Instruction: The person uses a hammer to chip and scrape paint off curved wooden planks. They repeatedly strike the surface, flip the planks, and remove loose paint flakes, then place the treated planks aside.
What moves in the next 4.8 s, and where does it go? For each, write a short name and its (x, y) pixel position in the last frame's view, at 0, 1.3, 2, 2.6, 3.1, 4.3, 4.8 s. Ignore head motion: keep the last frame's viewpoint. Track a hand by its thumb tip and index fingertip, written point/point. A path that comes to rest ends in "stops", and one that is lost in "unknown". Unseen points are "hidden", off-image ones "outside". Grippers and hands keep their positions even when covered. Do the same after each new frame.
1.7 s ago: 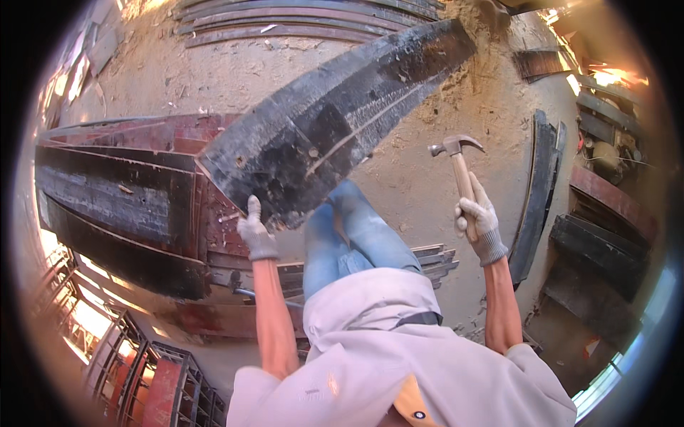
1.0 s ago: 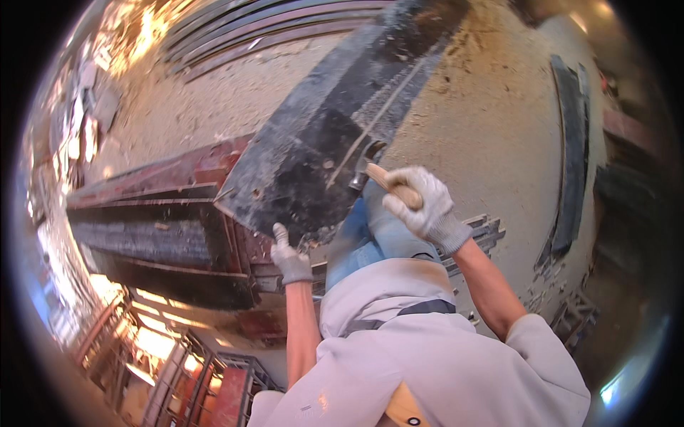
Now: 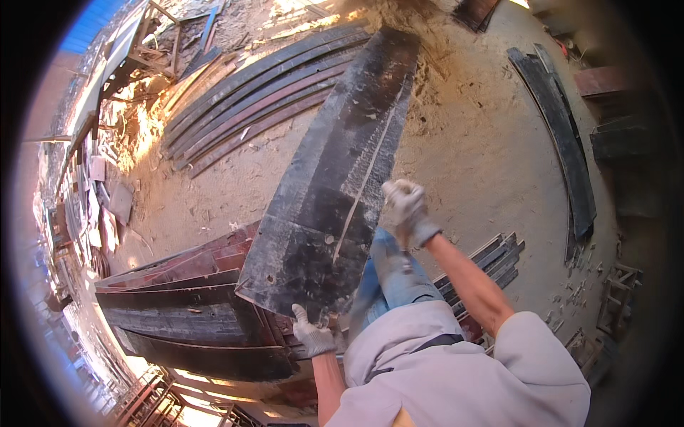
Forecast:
claw hammer with wooden handle: (393, 233) hidden (403, 244) hidden hidden hidden hidden
black plank with pale grey underside: (333, 176) (316, 206) (300, 226) (355, 162) (392, 172) (563, 112) (603, 123)
left hand: (291, 307)/(303, 304) (263, 406)/(264, 404) (218, 398)/(227, 393) (249, 380)/(254, 378) (296, 365)/(289, 360) (550, 213)/(541, 207) (586, 194)/(575, 192)
right hand: (383, 196)/(386, 204) (297, 224)/(303, 230) (349, 208)/(358, 214) (351, 163)/(360, 172) (412, 191)/(420, 199) (632, 143)/(629, 144) (634, 191)/(631, 193)

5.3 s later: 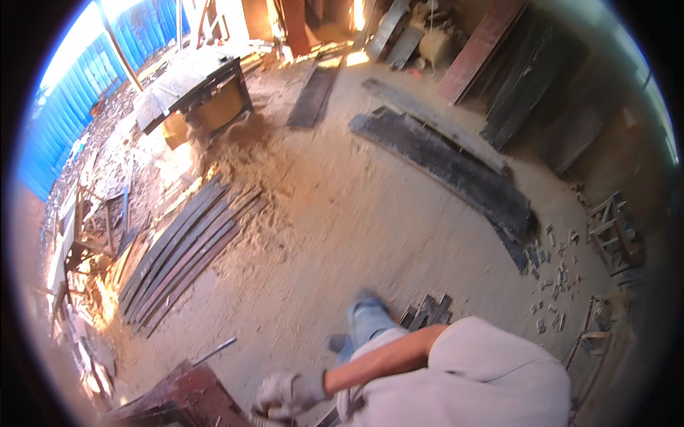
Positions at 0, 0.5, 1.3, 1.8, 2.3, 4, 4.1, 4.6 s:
claw hammer with wooden handle: hidden (251, 379) (195, 387) (189, 401) (195, 383) (188, 398) (191, 396) (180, 398)
black plank with blue-grey streak: outside outside outside (176, 424) (183, 417) stops
left hand: (261, 382)/(262, 377) (235, 404)/(238, 399) outside outside (243, 412)/(254, 407) (177, 409)/(174, 414) stops
right hand: (272, 411)/(264, 407) (256, 391)/(252, 386) (186, 389)/(190, 389) (187, 403)/(188, 401) (197, 389)/(202, 386) (165, 380)/(173, 387) (167, 382)/(174, 387) (162, 394)/(169, 396)

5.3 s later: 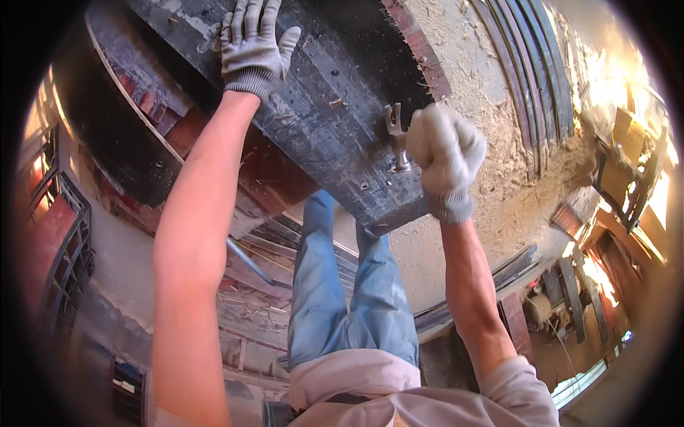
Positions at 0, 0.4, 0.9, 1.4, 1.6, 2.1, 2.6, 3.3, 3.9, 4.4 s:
claw hammer with wooden handle: (415, 140) (421, 178) (483, 141) (407, 69) (407, 90) (460, 97) (470, 129) (452, 57) (461, 271) (380, 298)
left hand: (298, 30)/outside (296, 31)/outside (306, 19)/outside (312, 20)/outside (312, 21)/outside (309, 23)/outside (310, 24)/outside (308, 22)/outside (336, 51)/(308, 17) (355, 260)/(371, 262)
right hand: (424, 119)/(424, 150) (423, 216)/(426, 230) (500, 84)/(503, 125) (388, 71)/(398, 79) (387, 97)/(414, 108) (433, 178)/(448, 172) (532, 187)/(526, 206) outside/(485, 9) (520, 283)/(505, 305) (403, 308)/(413, 296)

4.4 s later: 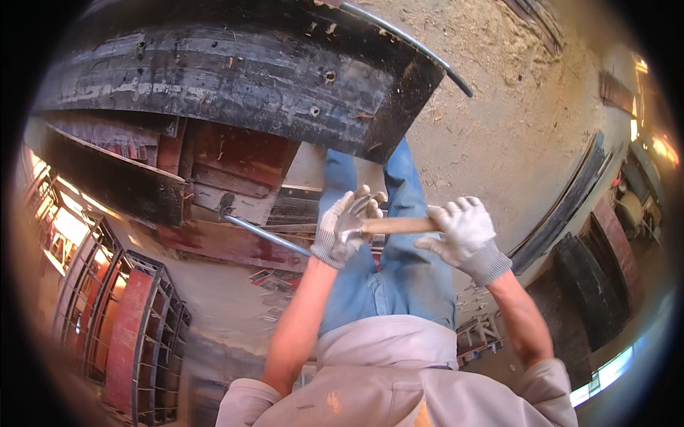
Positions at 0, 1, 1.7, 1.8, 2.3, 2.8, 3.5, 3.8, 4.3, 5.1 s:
claw hammer with wooden handle: (393, 225) (363, 185) (401, 200) (403, 205) (378, 198) (384, 201) (388, 211) (392, 208) (425, 168) (436, 172)
black plank with blue-grey streak: (219, 69) (229, 62) (220, 60) (219, 62) (220, 60) (220, 65) (223, 67) (221, 67) (219, 64) (207, 63)
left hand: (350, 191)/(369, 187) (335, 127)/(354, 140) (329, 128)/(346, 133) (329, 128)/(347, 134) (324, 131)/(343, 142) (330, 133)/(345, 136) (317, 140)/(340, 143) (309, 142)/(343, 146) (347, 145)/(365, 143) (374, 167)/(384, 160)
right hand: (424, 228)/(435, 209) (357, 172)/(349, 179) (385, 214)/(385, 212) (383, 211)/(389, 209) (372, 207)/(381, 196) (378, 202)/(385, 199) (373, 205)/(383, 195) (374, 195)/(380, 190) (422, 156)/(414, 158) (436, 150)/(428, 155)

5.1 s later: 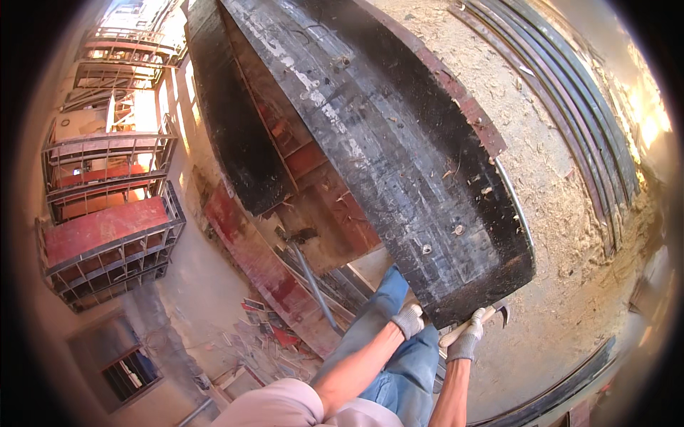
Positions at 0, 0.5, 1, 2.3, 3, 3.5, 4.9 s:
claw hammer with wooden handle: (470, 325) (475, 324) (477, 322) (478, 355) (431, 315) (443, 333) (427, 347)
black plank with blue-grey streak: (369, 123) (372, 122) (381, 119) (419, 216) (418, 216) (422, 216) (431, 224)
left hand: (424, 294)/(435, 293) (428, 295)/(437, 289) (418, 294)/(424, 289) (436, 272)/(439, 281) (432, 261)/(428, 271) (434, 261)/(428, 270) (437, 276)/(431, 282)
right hand: (482, 307)/(472, 308) (484, 307)/(474, 307) (483, 307)/(471, 311) (473, 350)/(470, 352) (426, 310)/(424, 317) (435, 333)/(433, 335) (429, 340)/(435, 339)

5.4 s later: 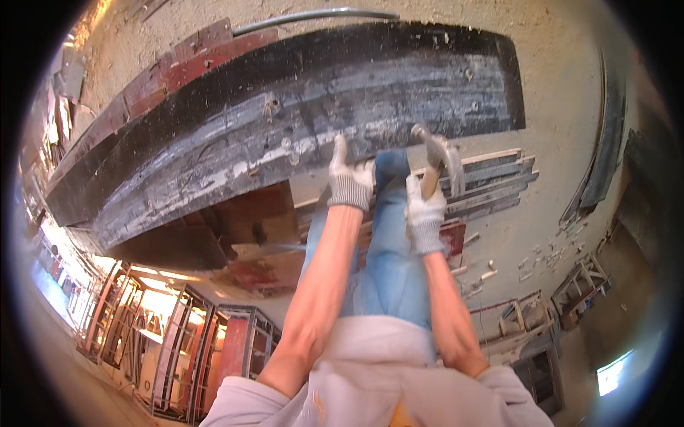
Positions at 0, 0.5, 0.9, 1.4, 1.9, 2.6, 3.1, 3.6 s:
claw hammer with wooden handle: (431, 177) (451, 147) (472, 144) (429, 165) (352, 192) (354, 150) (343, 143) (338, 185)
black plank with blue-grey streak: (269, 120) (275, 116) (260, 126) (254, 138) (252, 129) stops
left hand: (337, 136)/(350, 135) (374, 169)/(376, 162) (362, 174)/(359, 160) (275, 160)/(289, 153) (264, 159)/(282, 153) stops
right hand: (413, 174)/(416, 176) (432, 134)/(442, 135) (455, 131)/(459, 132) (423, 157)/(414, 168) (358, 172)/(346, 197) (337, 159)/(345, 165) (329, 157)/(343, 162) (325, 184)/(338, 186)

